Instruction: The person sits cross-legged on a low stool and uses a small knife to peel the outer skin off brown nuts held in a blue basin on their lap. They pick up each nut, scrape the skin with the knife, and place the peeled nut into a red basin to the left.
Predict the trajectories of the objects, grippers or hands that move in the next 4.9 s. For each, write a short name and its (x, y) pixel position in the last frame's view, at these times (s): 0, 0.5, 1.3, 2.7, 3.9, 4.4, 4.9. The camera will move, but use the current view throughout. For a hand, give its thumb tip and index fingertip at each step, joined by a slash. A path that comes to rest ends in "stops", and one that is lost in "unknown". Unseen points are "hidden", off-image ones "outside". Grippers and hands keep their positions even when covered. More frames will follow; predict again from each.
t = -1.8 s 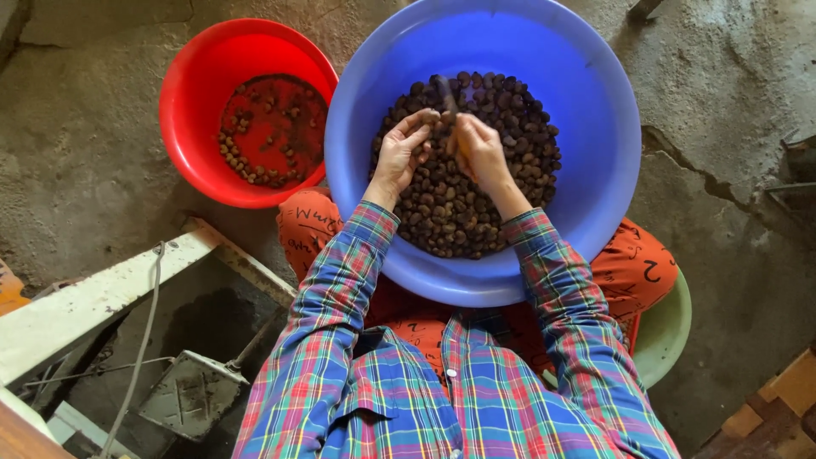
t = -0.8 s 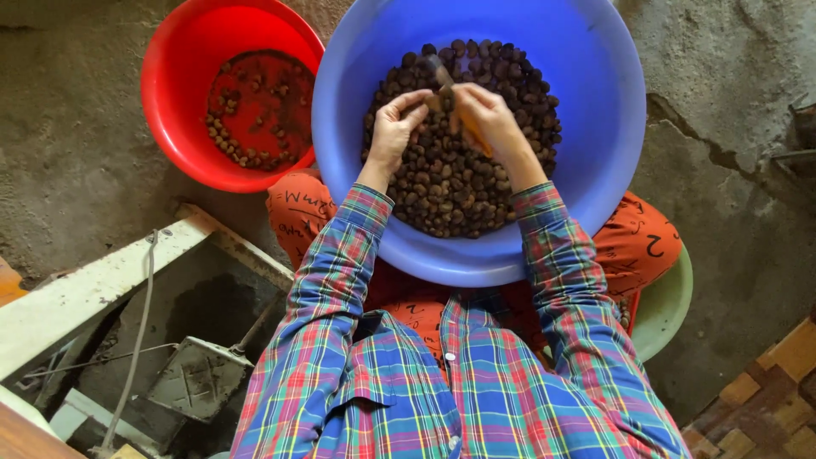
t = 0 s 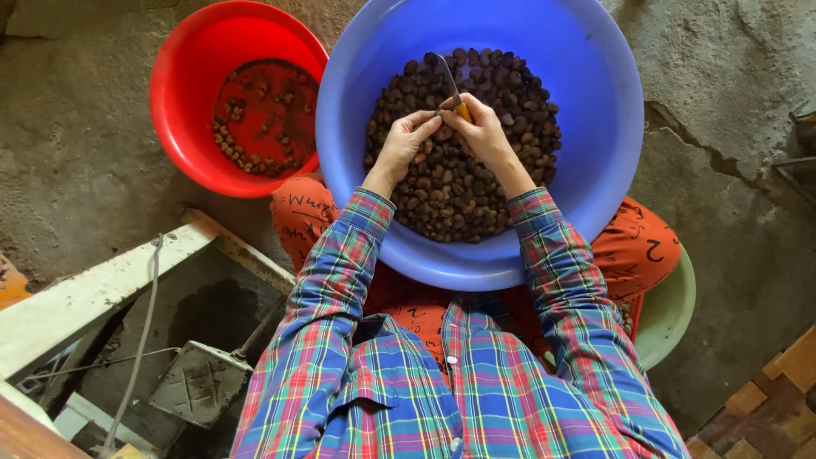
small knife with orange handle: (458, 101) (442, 121) (456, 105) (451, 113) (430, 116) (433, 119) (458, 114)
brown nut: (440, 113) (429, 109) (423, 101) (433, 105) (422, 107) (413, 100) (429, 108)
left hand: (438, 118)/(439, 114) (425, 109)/(426, 103) (415, 101)/(419, 95) (422, 105)/(420, 103) (421, 112)/(421, 106) (411, 107)/(412, 103) (424, 110)/(426, 103)
right hand: (446, 111)/(446, 104) (448, 109)/(434, 94) (465, 94)/(446, 84) (459, 99)/(441, 94) (434, 119)/(426, 102) (442, 114)/(430, 102) (466, 100)/(449, 91)

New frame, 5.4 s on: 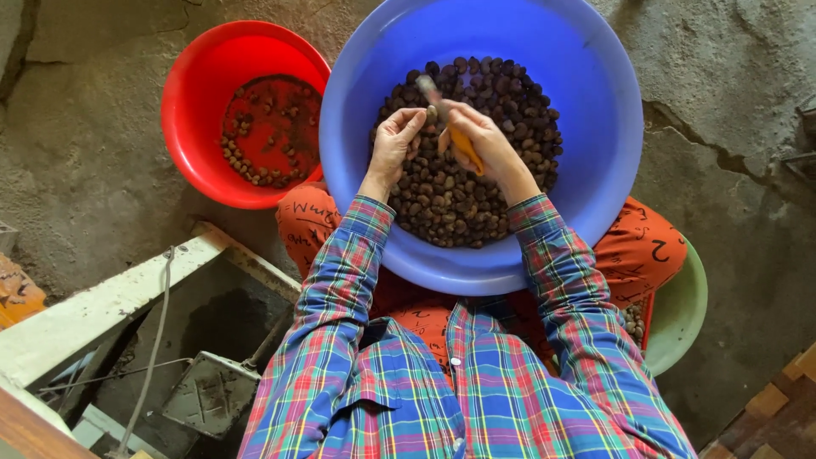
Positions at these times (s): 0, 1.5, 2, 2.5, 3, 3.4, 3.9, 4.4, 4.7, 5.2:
small knife with orange handle: (450, 124) (475, 99) (446, 119) (450, 128) (438, 142) (441, 135) (443, 132) (428, 150) (437, 145) (452, 117)
brown nut: hidden (443, 107) (423, 127) (423, 122) (418, 121) (422, 127) (419, 123) (385, 138) hidden hidden
left hand: (421, 113)/(425, 111) (435, 125)/(437, 104) (420, 144)/(417, 113) (416, 131)/(415, 111) (416, 130)/(411, 111) (411, 127)/(416, 115) (407, 123)/(414, 112) (370, 112)/(384, 127) (400, 123)/(403, 120) (429, 122)/(432, 115)
right hand: (456, 112)/(442, 102) (452, 104)/(456, 103) (432, 134)/(435, 119) (457, 117)/(442, 106) (442, 131)/(432, 114) (450, 124)/(434, 112) (452, 121)/(432, 106) (429, 159)/(420, 138) (439, 156)/(438, 142) (439, 111)/(438, 119)

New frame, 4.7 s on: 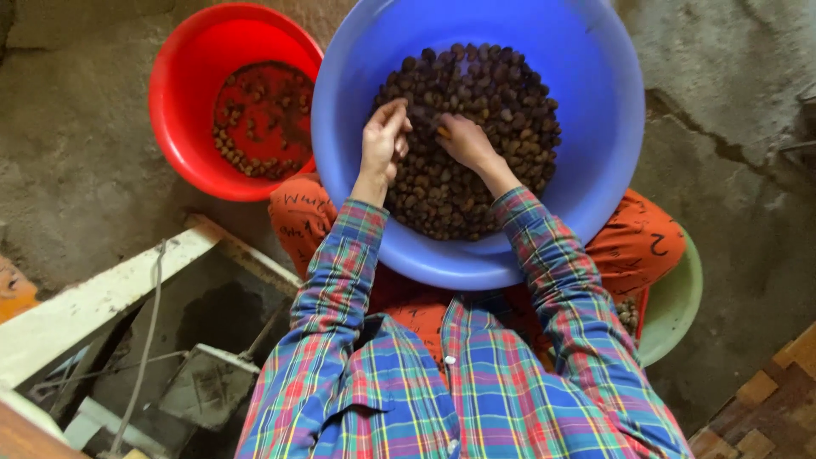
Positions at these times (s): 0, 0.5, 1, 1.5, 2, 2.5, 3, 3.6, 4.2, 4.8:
small knife with orange handle: (439, 128) (455, 98) (439, 120) (427, 117) (438, 119) (446, 111) (446, 119) (452, 104) stops
brown nut: hidden (436, 95) (431, 116) (416, 107) (422, 105) (420, 104) (431, 99) (442, 92) (435, 90) (431, 88)
left hand: (400, 105)/(403, 102) (430, 104)/(433, 96) (430, 121)/(432, 112) (411, 105)/(413, 97) (413, 102)/(420, 96) (410, 98)/(416, 98) (419, 95)/(422, 90) (432, 97)/(433, 84) (428, 89)/(436, 85) (422, 84)/(428, 90)
right hand: (440, 140)/(440, 124) (441, 92)/(440, 100) (444, 118)/(435, 108) (429, 104)/(420, 96) (440, 104)/(432, 96) (450, 105)/(442, 95) (451, 95)/(442, 90) (461, 88)/(449, 82) stops

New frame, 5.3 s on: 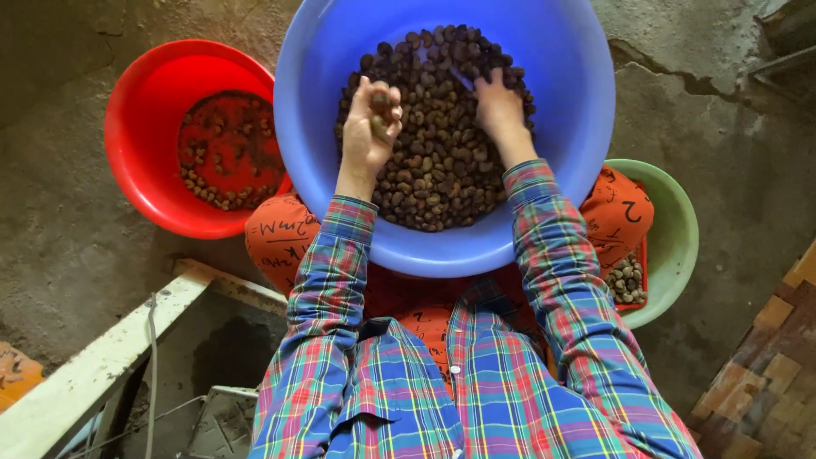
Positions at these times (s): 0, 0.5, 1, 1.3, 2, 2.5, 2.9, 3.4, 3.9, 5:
small knife with orange handle: (477, 92) (449, 83) (421, 115) (437, 113) (423, 114) (421, 115) (431, 107) (426, 111) (434, 104) (434, 111)
brown nut: hidden (423, 99) (408, 101) (414, 97) (398, 99) (397, 96) (401, 92) (405, 95) (404, 92) hidden
left hand: (363, 82)/(381, 92) (415, 106)/(420, 96) (407, 107)/(406, 96) (410, 104)/(409, 95) (384, 92)/(399, 106) (385, 93)/(401, 105) (389, 90)/(398, 96) (395, 94)/(401, 99) (393, 94)/(400, 95) (300, 94)/(316, 100)
right hand: (489, 104)/(479, 84) (428, 90)/(432, 85) (423, 104)/(410, 94) (436, 93)/(420, 86) (425, 98)/(410, 80) (421, 100)/(407, 85) (435, 91)/(418, 79) (428, 94)/(413, 84) (436, 88)/(420, 77) (438, 116)/(440, 104)

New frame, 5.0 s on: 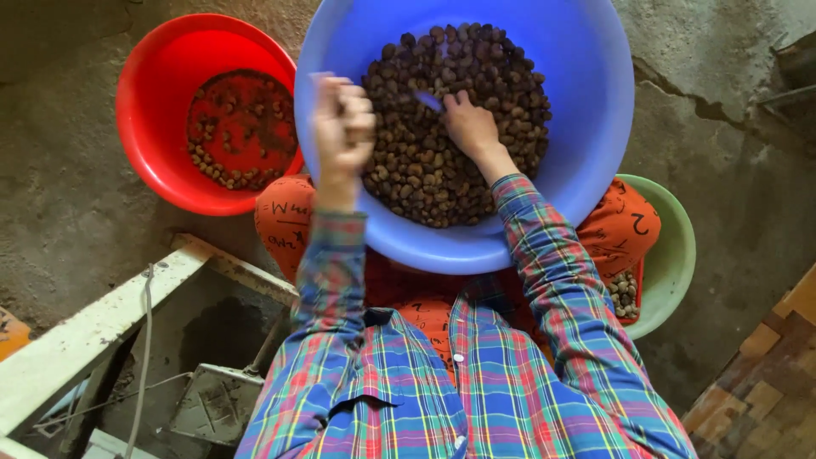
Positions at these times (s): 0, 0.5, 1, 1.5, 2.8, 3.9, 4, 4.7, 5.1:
small knife with orange handle: (445, 110) (457, 55) (468, 67) (435, 104) (453, 98) (470, 122) (457, 114) (480, 79) (443, 87)
brown nut: hidden (437, 62) (438, 81) (421, 88) (421, 96) (388, 119) hidden hidden hidden
left hand: (317, 78)/(333, 85) (161, 140)/(170, 145) (401, 81)/(406, 67) (412, 93)/(415, 83) (409, 99)/(420, 90) (377, 91)/(383, 95) (392, 92)/(399, 99) (405, 93)/(403, 88) (423, 102)/(430, 98)
right hand: (449, 114)/(451, 103) (439, 64)/(436, 58) (449, 78)/(443, 75) (436, 95)/(428, 75) (449, 80)/(429, 71) (462, 141)/(475, 126) (446, 130)/(455, 126) (484, 84)/(475, 66) (426, 100)/(432, 89)

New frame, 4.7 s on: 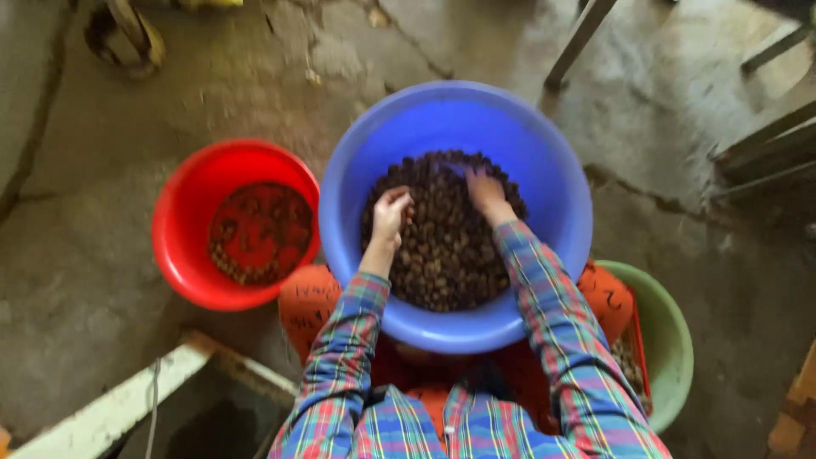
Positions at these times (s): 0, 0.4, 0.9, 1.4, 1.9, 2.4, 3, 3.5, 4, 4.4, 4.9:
small knife with orange handle: (472, 179) (440, 190) (446, 199) (435, 206) (438, 216) (454, 202) (449, 203) (444, 207) (439, 203) (445, 192) (417, 234)
brown nut: hidden (430, 198) (424, 200) (416, 196) (417, 194) (429, 190) (427, 189) (420, 188) (420, 186) (419, 176) (386, 168)
left hand: (407, 193)/(406, 189) (423, 201)/(430, 197) (419, 201)/(415, 192) (415, 202)/(412, 187) (422, 205)/(418, 181) (425, 198)/(424, 184) (419, 191)/(426, 184) (414, 186)/(420, 182) (415, 180)/(422, 184) (408, 181)/(421, 178) (377, 175)/(386, 161)
right hand: (475, 182)/(467, 168) (426, 200)/(430, 191) (429, 206)/(432, 196) (436, 200)/(425, 193) (436, 202)/(427, 188) (456, 190)/(445, 184) (453, 189)/(439, 179) (446, 194)/(435, 177) (442, 189)/(432, 174) (451, 178)/(435, 170) (417, 248)/(416, 235)

